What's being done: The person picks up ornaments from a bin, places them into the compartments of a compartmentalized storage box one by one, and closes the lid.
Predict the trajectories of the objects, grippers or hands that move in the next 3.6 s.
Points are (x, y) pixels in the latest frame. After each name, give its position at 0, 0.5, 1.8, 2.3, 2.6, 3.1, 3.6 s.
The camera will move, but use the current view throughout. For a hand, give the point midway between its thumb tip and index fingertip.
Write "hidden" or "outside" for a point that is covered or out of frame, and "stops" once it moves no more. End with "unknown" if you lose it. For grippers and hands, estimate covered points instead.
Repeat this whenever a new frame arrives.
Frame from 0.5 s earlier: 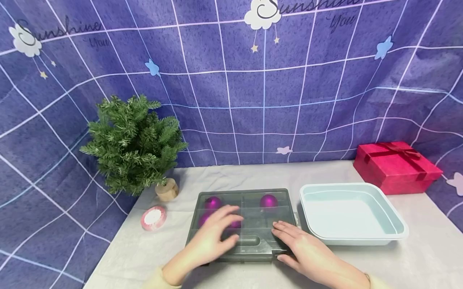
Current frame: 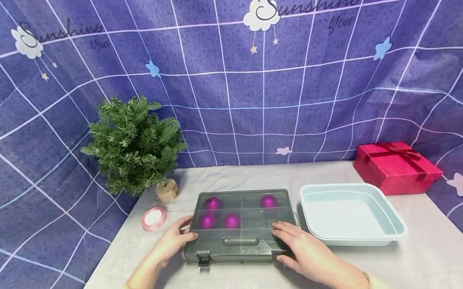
right hand: (270, 244) (265, 241) (207, 270) (205, 272) (200, 270) (196, 247) (197, 245)

